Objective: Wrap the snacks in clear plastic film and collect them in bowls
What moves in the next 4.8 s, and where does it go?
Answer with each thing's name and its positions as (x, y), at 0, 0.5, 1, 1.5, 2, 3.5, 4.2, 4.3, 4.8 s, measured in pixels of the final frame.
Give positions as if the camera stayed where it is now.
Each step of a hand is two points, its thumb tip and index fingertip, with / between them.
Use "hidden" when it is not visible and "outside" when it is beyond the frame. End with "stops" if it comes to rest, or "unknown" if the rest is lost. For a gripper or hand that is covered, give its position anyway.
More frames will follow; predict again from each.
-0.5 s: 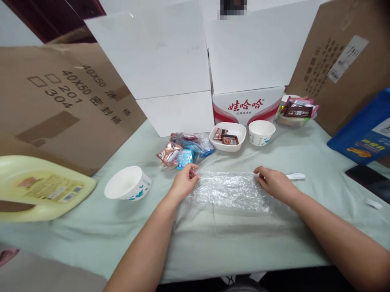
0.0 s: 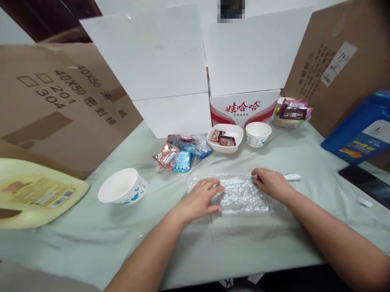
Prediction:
clear plastic film: (236, 195) (233, 190) (233, 191) (231, 191) (230, 183) (246, 201) (244, 193) (244, 194) (241, 196)
left hand: (219, 202)/(222, 189) (217, 211)/(222, 186) (215, 210)/(220, 186) (196, 212)/(199, 212) (199, 180)/(201, 176) (241, 225)/(249, 226) (238, 218)/(247, 205) (238, 218)/(246, 204) (234, 214)/(240, 210)
right hand: (257, 178)/(253, 175) (257, 190)/(255, 188) (261, 220)/(251, 211) (270, 205)/(267, 210) (260, 176)/(256, 177) (264, 238)/(249, 218) (247, 179)/(243, 171) (243, 182)/(238, 177) (240, 185)/(235, 179)

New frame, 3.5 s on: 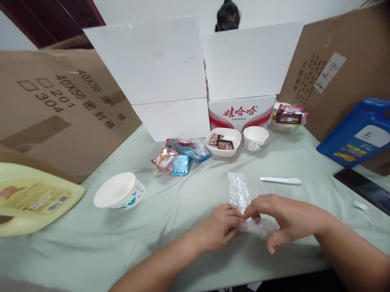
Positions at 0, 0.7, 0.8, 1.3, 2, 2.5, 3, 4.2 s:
clear plastic film: (244, 204) (242, 197) (242, 198) (239, 199) (226, 203) (233, 206) (231, 208) hidden
left hand: (239, 229)/(247, 230) (236, 222)/(245, 209) (236, 222)/(244, 208) (233, 218)/(238, 214) (229, 196)/(227, 197) (239, 207)/(235, 202) (229, 197)/(225, 196) (215, 194)/(215, 193)
right hand: (261, 242)/(247, 222) (245, 183)/(241, 174) (241, 186)/(236, 180) (238, 189)/(233, 183) (233, 222)/(227, 224) (236, 200)/(238, 200) (234, 199)/(235, 192) (244, 132)/(247, 135)

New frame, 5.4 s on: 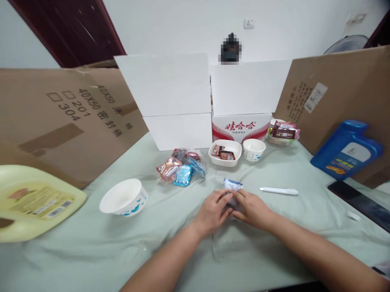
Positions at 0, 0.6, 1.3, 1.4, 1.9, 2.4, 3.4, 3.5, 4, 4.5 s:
dark blue snack packet: (232, 187) (238, 193) (238, 192) (235, 192) (236, 193) (236, 193) (231, 197) (230, 196) (230, 145) (230, 153)
clear plastic film: (232, 190) (238, 194) (230, 192) (226, 192) (237, 195) (230, 217) (228, 221) (230, 219) (235, 211) (223, 217)
white utility knife: (279, 191) (257, 183) (289, 194) stops
left hand: (229, 207)/(232, 196) (227, 206)/(230, 204) (213, 191)/(209, 180) (218, 193)/(214, 180) (210, 194)/(214, 194) (219, 215)/(214, 214) (226, 228)/(223, 188) (226, 230)/(222, 189) (225, 233)/(220, 192) (210, 204)/(206, 187)
right hand: (233, 210)/(230, 193) (261, 188)/(255, 187) (242, 202)/(241, 178) (240, 201)/(236, 182) (272, 179)/(264, 172) (253, 217)/(260, 223) (237, 207)/(229, 189) (239, 201)/(231, 188) (237, 149)/(236, 145) (238, 218)/(233, 195)

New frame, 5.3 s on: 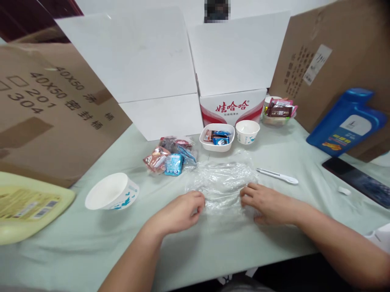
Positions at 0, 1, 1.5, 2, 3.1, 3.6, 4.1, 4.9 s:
clear plastic film: (223, 188) (221, 189) (220, 191) (225, 188) (222, 184) (222, 187) (222, 186) (232, 193)
left hand: (194, 215)/(199, 217) (196, 186)/(194, 180) (193, 179)/(194, 173) (202, 184)/(203, 180) (192, 209)/(194, 210) (192, 183)/(192, 183) (190, 179)/(191, 176) (232, 235)/(246, 220)
right hand: (255, 216)/(245, 208) (248, 178)/(243, 175) (248, 174)/(245, 172) (244, 172)/(245, 173) (252, 195)/(252, 198) (256, 179)/(254, 182) (250, 176)/(251, 175) (253, 169)/(238, 178)

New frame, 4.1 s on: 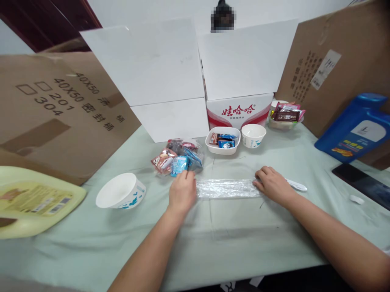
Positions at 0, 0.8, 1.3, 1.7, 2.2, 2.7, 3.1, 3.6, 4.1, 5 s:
clear plastic film: (227, 189) (237, 196) (232, 192) (229, 192) (234, 198) (229, 194) (234, 197) (235, 196) (229, 198) hidden
left hand: (195, 181)/(196, 179) (237, 240)/(252, 225) (238, 234)/(248, 211) (238, 224)/(244, 212) (230, 206)/(232, 200) (221, 199)/(225, 195) (221, 202)/(230, 202) (224, 201)/(233, 198) (229, 211)/(229, 210) (207, 191)/(208, 186)
right hand: (255, 180)/(257, 179) (260, 173)/(244, 182) (242, 175)/(234, 178) (241, 175)/(231, 176) (238, 176)/(230, 173) (236, 228)/(224, 196) (239, 213)/(236, 216) (233, 187)/(234, 186) (233, 204)/(225, 189) unknown

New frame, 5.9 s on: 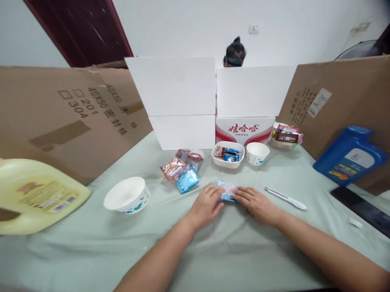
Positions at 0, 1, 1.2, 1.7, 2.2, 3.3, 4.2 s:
light blue snack packet: (227, 192) (235, 196) (238, 195) (234, 201) (237, 201) (237, 204) (231, 206)
clear plastic film: (227, 190) (236, 193) (240, 193) (230, 201) (236, 202) (236, 207) (233, 229)
white utility knife: (286, 199) (271, 193) (268, 191) (285, 191) stops
left hand: (221, 202)/(225, 190) (228, 209)/(236, 204) (226, 203)/(228, 199) (216, 197)/(219, 194) (213, 196)/(217, 195) (218, 214)/(222, 221) (227, 223)/(228, 205)
right hand: (246, 203)/(231, 197) (253, 200)/(245, 197) (271, 191)/(266, 190) (250, 203)/(247, 201) (253, 199)/(254, 196) (253, 202)/(247, 202) (237, 216)/(230, 200)

